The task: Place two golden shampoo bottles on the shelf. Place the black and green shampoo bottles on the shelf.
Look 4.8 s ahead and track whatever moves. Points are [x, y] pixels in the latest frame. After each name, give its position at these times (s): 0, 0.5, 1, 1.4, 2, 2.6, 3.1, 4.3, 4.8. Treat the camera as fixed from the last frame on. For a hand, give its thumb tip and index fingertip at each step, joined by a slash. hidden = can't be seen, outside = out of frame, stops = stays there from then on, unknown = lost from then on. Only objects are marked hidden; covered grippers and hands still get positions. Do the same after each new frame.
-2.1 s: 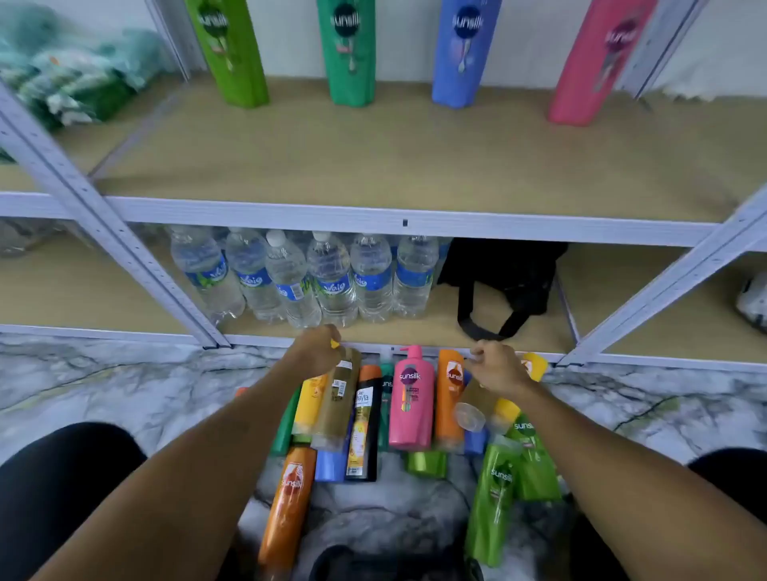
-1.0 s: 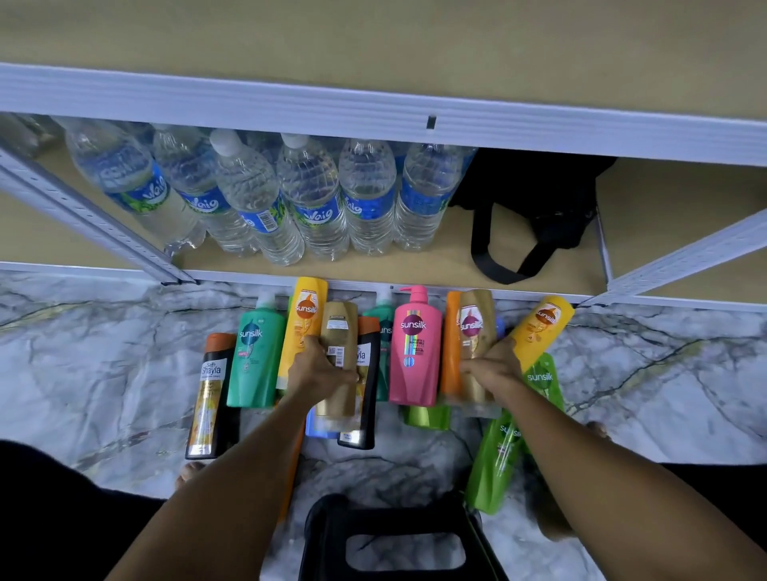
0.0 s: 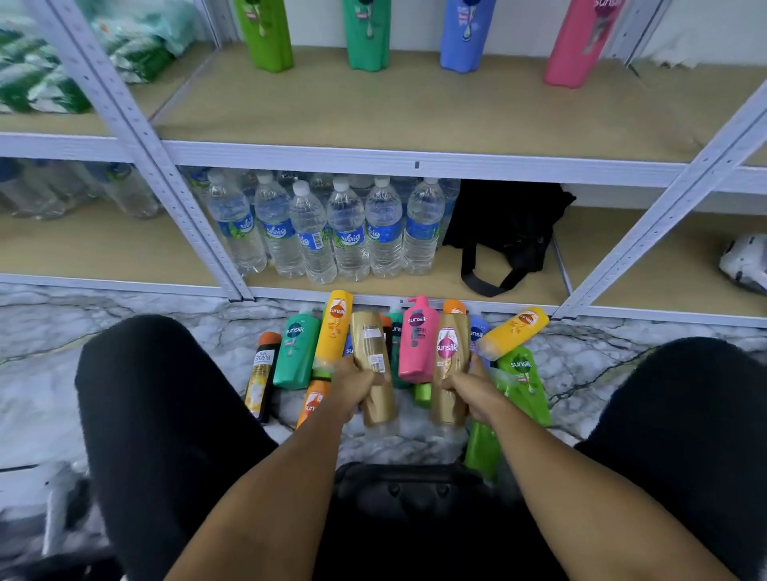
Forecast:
golden shampoo bottle: [374, 369] [369, 332] [302, 20] hidden hidden hidden hidden hidden hidden
golden shampoo bottle: [451, 369] [423, 332] outside hidden hidden hidden hidden hidden hidden
left hand: [386, 381]/[376, 365] [386, 346]/[365, 334] [344, 77]/[307, 73] unknown
right hand: [439, 387]/[449, 361] [413, 349]/[430, 324] [391, 42]/[426, 7] unknown

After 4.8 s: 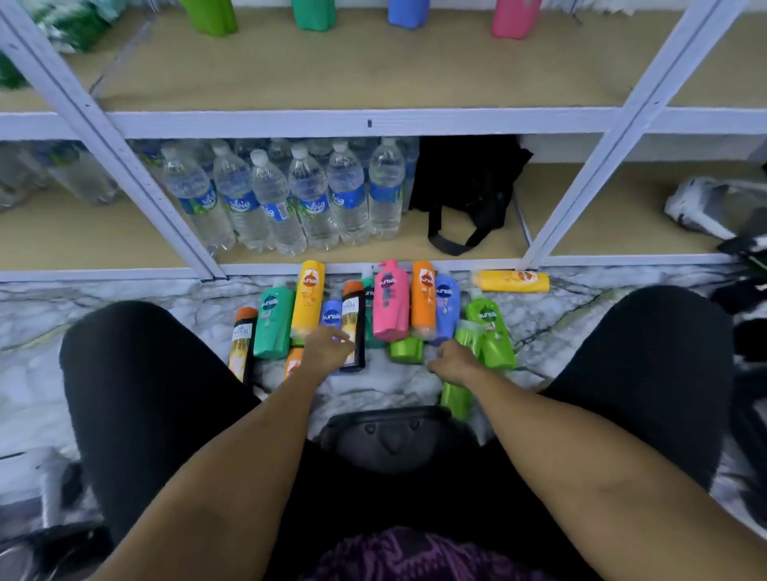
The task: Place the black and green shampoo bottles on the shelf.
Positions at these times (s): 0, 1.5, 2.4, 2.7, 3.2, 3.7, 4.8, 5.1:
black shampoo bottle with orange cap: [352, 323] [352, 320] [334, 347] [335, 340] [339, 264] outside hidden hidden
green shampoo bottle with clear cap: [461, 374] [453, 354] [409, 340] [403, 330] [396, 260] outside hidden hidden
left hand: [351, 344]/[349, 346] [363, 335]/[350, 324] [357, 353]/[333, 329] [355, 343]/[331, 326] [359, 281]/[337, 276] outside unknown
right hand: [432, 364]/[440, 362] [441, 361]/[454, 353] [394, 345]/[413, 336] [391, 338]/[406, 325] [384, 284]/[399, 273] outside unknown

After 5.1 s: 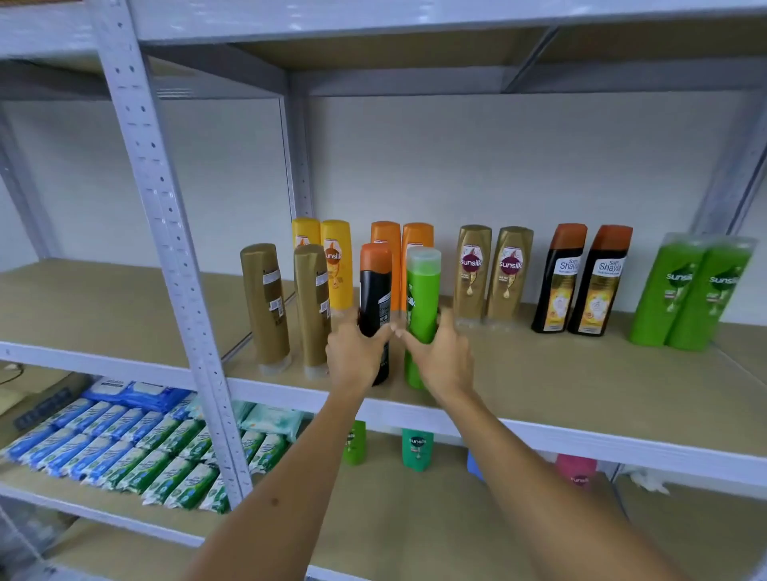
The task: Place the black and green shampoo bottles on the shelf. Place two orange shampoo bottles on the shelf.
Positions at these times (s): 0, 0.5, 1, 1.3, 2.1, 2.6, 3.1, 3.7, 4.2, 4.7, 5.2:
left hand: [391, 324]/[369, 316] [386, 359]/[366, 345] [368, 383]/[355, 363] [374, 465]/[360, 422] outside outside outside outside outside outside outside
right hand: [397, 329]/[429, 323] [396, 372]/[415, 336] [420, 389]/[434, 365] [432, 475]/[431, 427] outside outside outside outside outside outside outside

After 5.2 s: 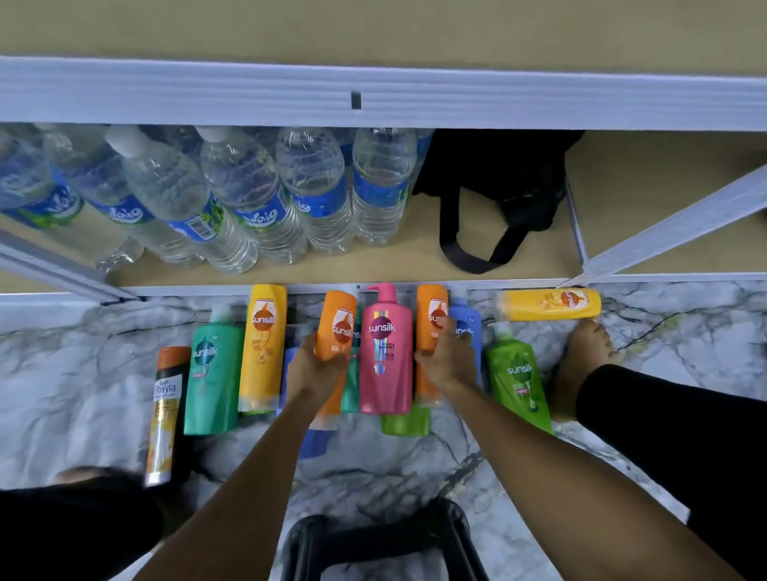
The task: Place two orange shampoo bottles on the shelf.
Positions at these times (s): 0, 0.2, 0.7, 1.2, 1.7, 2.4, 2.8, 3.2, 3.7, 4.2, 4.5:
orange shampoo bottle: [333, 357] [342, 360] [341, 407] [328, 451] [335, 480] [336, 497] [335, 486] [309, 393] hidden hidden hidden
orange shampoo bottle: [431, 341] [433, 343] [430, 393] [435, 414] [425, 454] [426, 512] [422, 487] [444, 378] hidden hidden hidden
left hand: [346, 353]/[324, 334] [356, 368]/[334, 339] [354, 418]/[339, 386] [352, 465]/[320, 420] [353, 500]/[315, 442] [361, 508]/[321, 454] [356, 495]/[323, 452] [336, 434]/[307, 377] unknown
right hand: [412, 355]/[437, 323] [416, 358]/[446, 323] [410, 408]/[463, 373] [406, 425]/[452, 401] [397, 449]/[413, 431] [401, 537]/[430, 490] [398, 504]/[426, 461] [400, 410]/[452, 368] unknown

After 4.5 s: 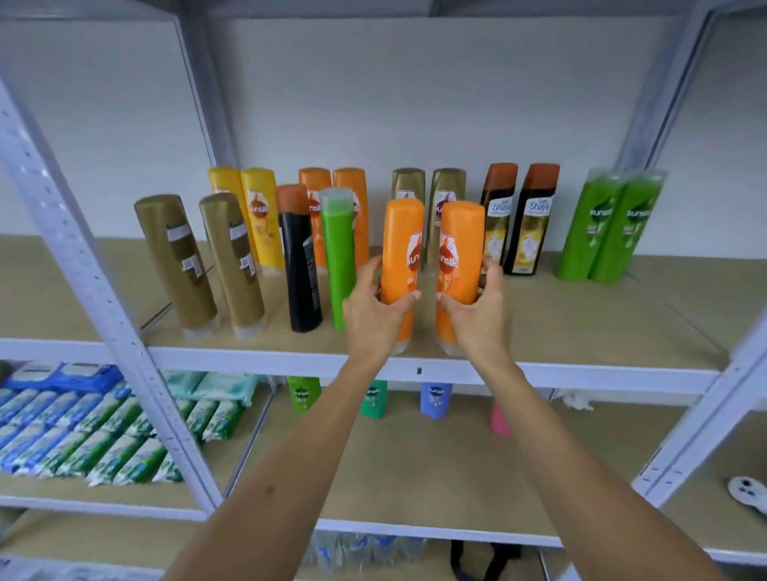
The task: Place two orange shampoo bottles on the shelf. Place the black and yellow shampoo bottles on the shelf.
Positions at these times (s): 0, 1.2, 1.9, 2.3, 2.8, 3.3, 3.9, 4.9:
orange shampoo bottle: [459, 276] [452, 260] stops
left hand: [420, 291]/[385, 255] [399, 371]/[392, 344] outside outside outside outside outside outside
right hand: [435, 289]/[476, 254] [449, 375]/[460, 348] outside outside outside outside outside outside

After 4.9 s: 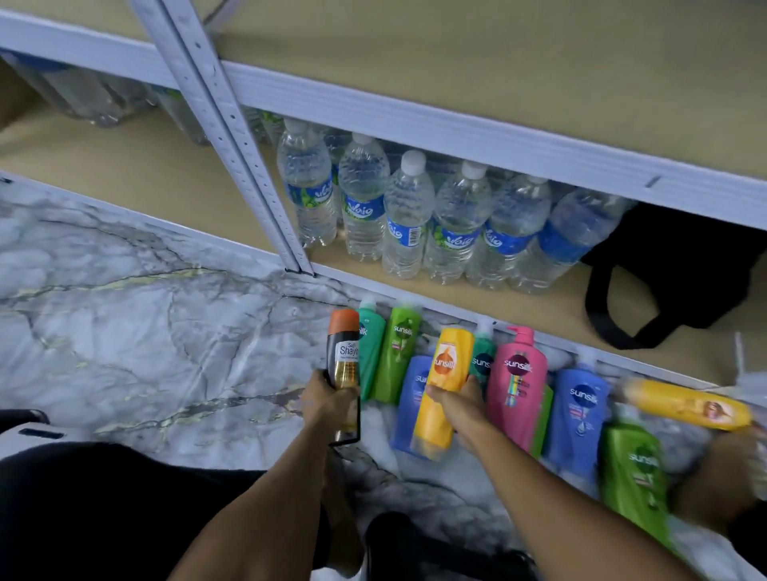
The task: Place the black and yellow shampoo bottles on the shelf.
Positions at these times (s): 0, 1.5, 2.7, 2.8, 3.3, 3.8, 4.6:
black shampoo bottle with orange cap: [344, 375] [478, 465] hidden hidden hidden hidden hidden
yellow shampoo bottle: [442, 391] [550, 487] hidden hidden hidden hidden hidden
left hand: [359, 391]/[337, 381] [505, 509]/[482, 474] unknown
right hand: [425, 388]/[448, 381] [546, 522]/[572, 504] unknown

